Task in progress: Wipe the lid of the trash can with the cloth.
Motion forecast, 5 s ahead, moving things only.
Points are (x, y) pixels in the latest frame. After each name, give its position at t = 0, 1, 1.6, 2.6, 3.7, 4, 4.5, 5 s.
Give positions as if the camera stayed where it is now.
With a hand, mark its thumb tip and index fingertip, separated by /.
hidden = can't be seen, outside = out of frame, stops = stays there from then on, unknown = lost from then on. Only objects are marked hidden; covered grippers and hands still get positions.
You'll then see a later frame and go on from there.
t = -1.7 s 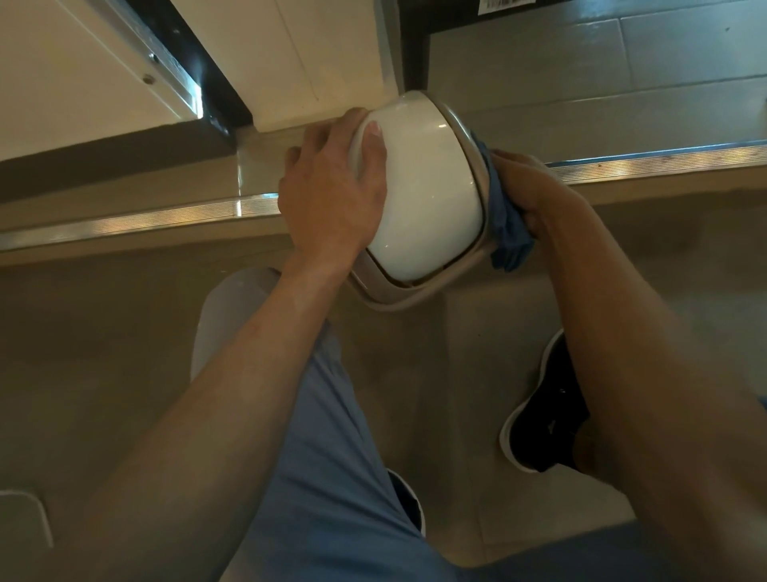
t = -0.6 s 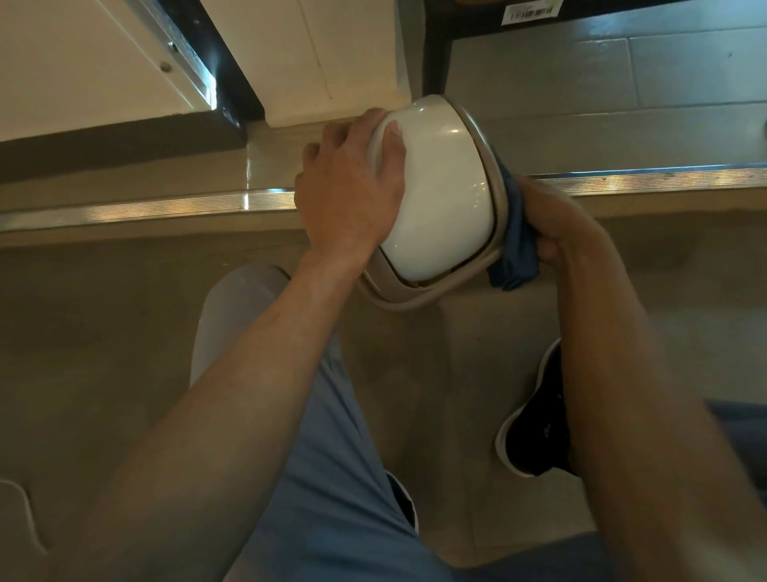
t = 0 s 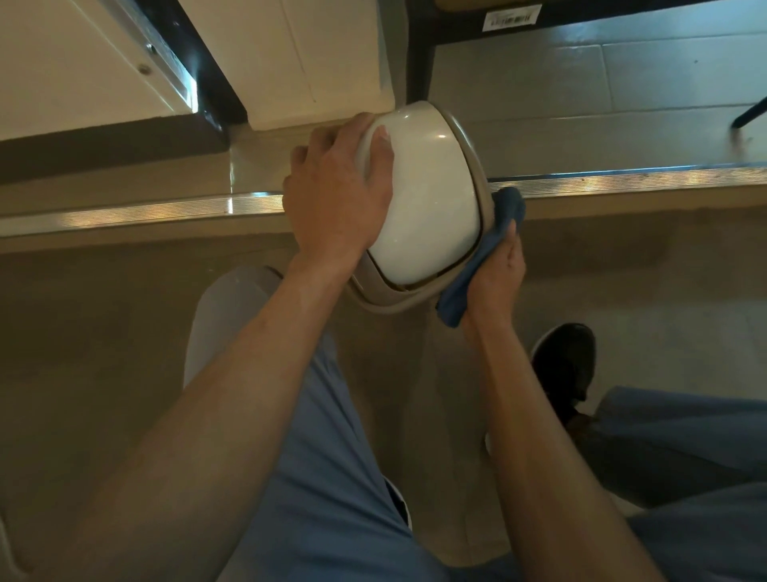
blue cleaning cloth: (477, 258) (431, 285) (440, 286) (467, 289) (345, 194) (322, 242) (361, 275) (336, 243)
left hand: (377, 132)/(365, 114) (384, 136)/(370, 118) (386, 136)/(370, 117) (387, 134)/(371, 115) (297, 166)/(319, 149) (284, 221)/(264, 201) (361, 285)/(332, 265) (338, 253)/(315, 235)
right hand: (507, 230)/(491, 223) (446, 277)/(464, 262) (460, 273)/(470, 258) (501, 262)/(485, 253) (345, 88)/(320, 93) (336, 140)/(339, 149) (335, 127)/(346, 144) (340, 127)/(351, 148)

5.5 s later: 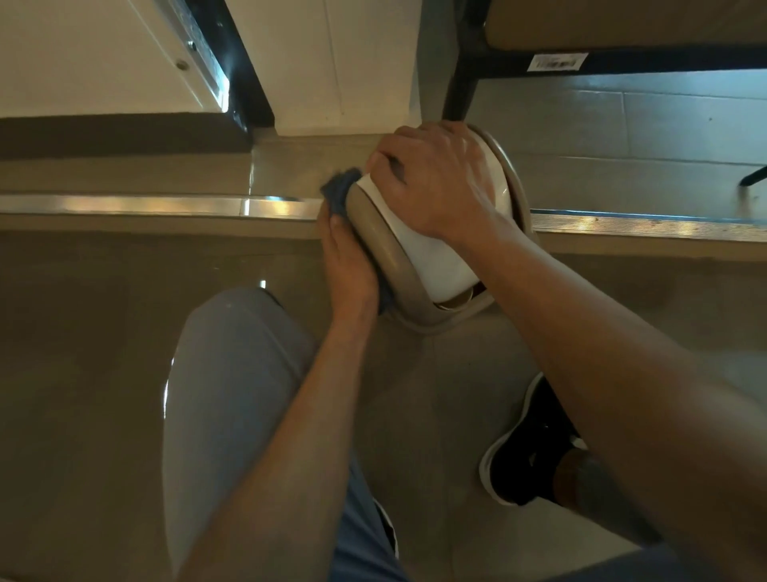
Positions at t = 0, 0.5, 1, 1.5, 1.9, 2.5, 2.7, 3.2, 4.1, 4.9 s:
blue cleaning cloth: (342, 194) (357, 175) (379, 155) (379, 151) (408, 146) (442, 127) (453, 134) (443, 144) (449, 118) (454, 115)
small beige trash can with white lid: (436, 228) (434, 230) (437, 229) (447, 229) stops
left hand: (338, 218)/(339, 199) (331, 178)/(362, 168) (361, 176)/(391, 175) (380, 172)/(394, 155) (410, 150)/(421, 117) (434, 119)/(439, 125) (438, 130)/(451, 123) (423, 156)/(456, 116) (453, 148)/(459, 117) (469, 127)/(474, 108)
right hand: (382, 144)/(385, 161) (385, 142)/(395, 146) (405, 136)/(405, 140) (510, 74)/(490, 78) (479, 128)/(466, 122) (485, 122)/(470, 124) (485, 122)/(471, 123) (489, 125)/(476, 123) (486, 124)/(480, 128) (489, 123)/(484, 134)

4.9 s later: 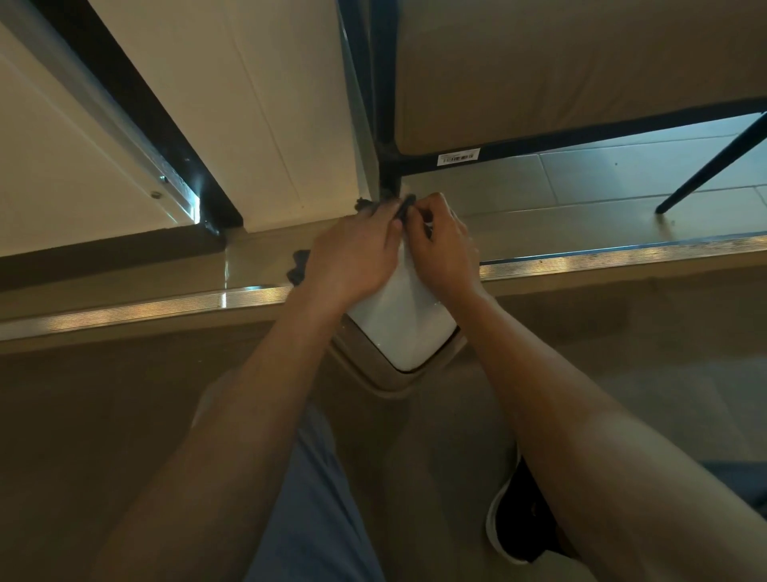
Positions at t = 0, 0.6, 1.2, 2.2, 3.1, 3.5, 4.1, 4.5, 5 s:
blue cleaning cloth: (383, 208) (369, 234) (360, 233) (361, 254) (354, 225) (344, 235) (340, 228) (354, 220) (343, 232)
left hand: (396, 217)/(400, 199) (372, 277)/(380, 242) (351, 237)/(360, 221) (413, 188)/(413, 199) (347, 224)/(354, 239) (331, 239)/(338, 228) (357, 250)/(355, 232) (379, 239)/(383, 219) (369, 260)/(371, 231)
right hand: (413, 210)/(412, 217) (414, 210)/(410, 214) (415, 208)/(397, 206) (417, 211)/(422, 206) (418, 207)/(404, 205) (417, 209)/(401, 207) (414, 217)/(393, 220) (418, 217)/(396, 219) (421, 225)/(397, 224)

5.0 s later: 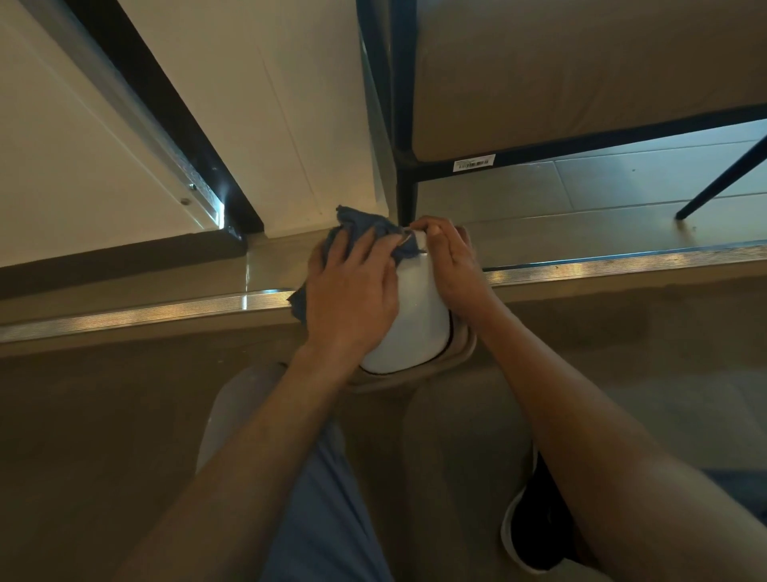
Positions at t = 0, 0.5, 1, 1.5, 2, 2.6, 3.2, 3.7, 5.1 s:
blue cleaning cloth: (362, 234) (384, 281) (387, 300) (363, 305) (401, 294) (406, 290) (411, 258) (410, 256) (421, 260)
left hand: (387, 261)/(389, 234) (386, 329)/(405, 303) (388, 265)/(395, 206) (344, 242)/(344, 211) (345, 248)/(360, 240) (335, 249)/(351, 242) stops
right hand: (437, 229)/(414, 227) (431, 234)/(409, 233) (433, 271)/(438, 246) (360, 307)/(393, 265) (422, 281)/(434, 247) (390, 303)/(435, 261) (422, 238)/(428, 227) (418, 244)/(435, 227) (430, 231)/(424, 236)

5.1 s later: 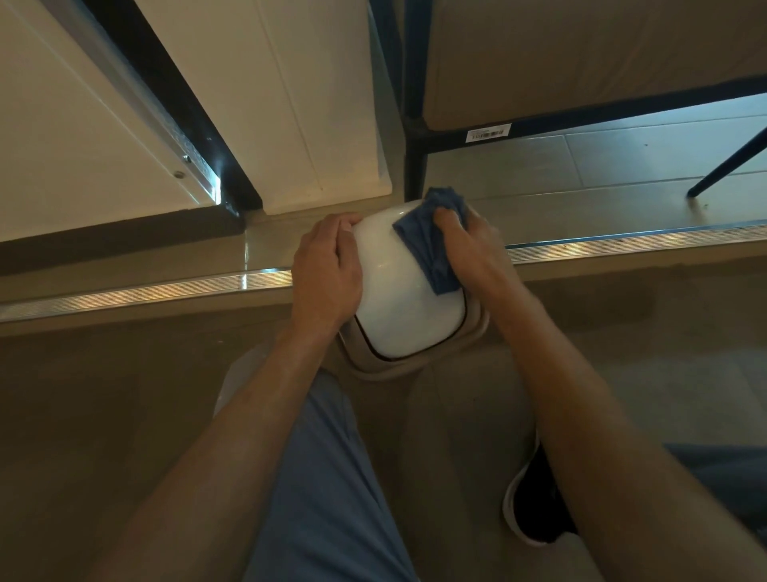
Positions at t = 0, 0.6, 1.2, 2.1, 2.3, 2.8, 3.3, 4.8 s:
blue cleaning cloth: (431, 238) (452, 298) (403, 218) (433, 254) (426, 235) (443, 259) (462, 304) (428, 271)
right hand: (442, 206)/(435, 213) (460, 294)/(465, 283) (407, 192)/(414, 200) (442, 231)/(457, 234) (432, 194)/(447, 217) (452, 244)/(459, 246) (457, 299)/(480, 276) (383, 313)/(435, 253)

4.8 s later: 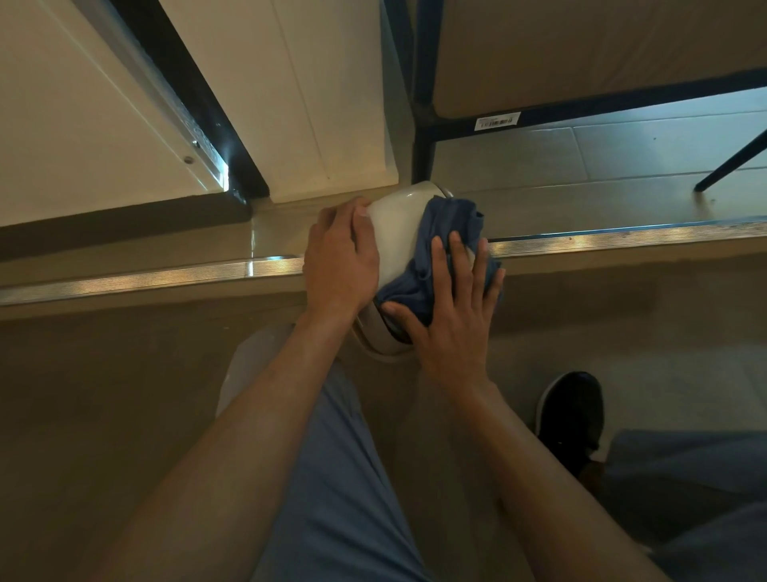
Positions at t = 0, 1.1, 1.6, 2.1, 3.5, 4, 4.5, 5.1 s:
blue cleaning cloth: (434, 258) (410, 210) (422, 214) (415, 211) (435, 225) (433, 228) (415, 200) (449, 243)
right hand: (388, 298)/(441, 240) (385, 182)/(397, 175) (401, 208)/(420, 179) (399, 221)/(420, 191) (428, 192)/(438, 180) (425, 180)/(440, 175) (396, 210)/(413, 186) (463, 206)/(469, 206)

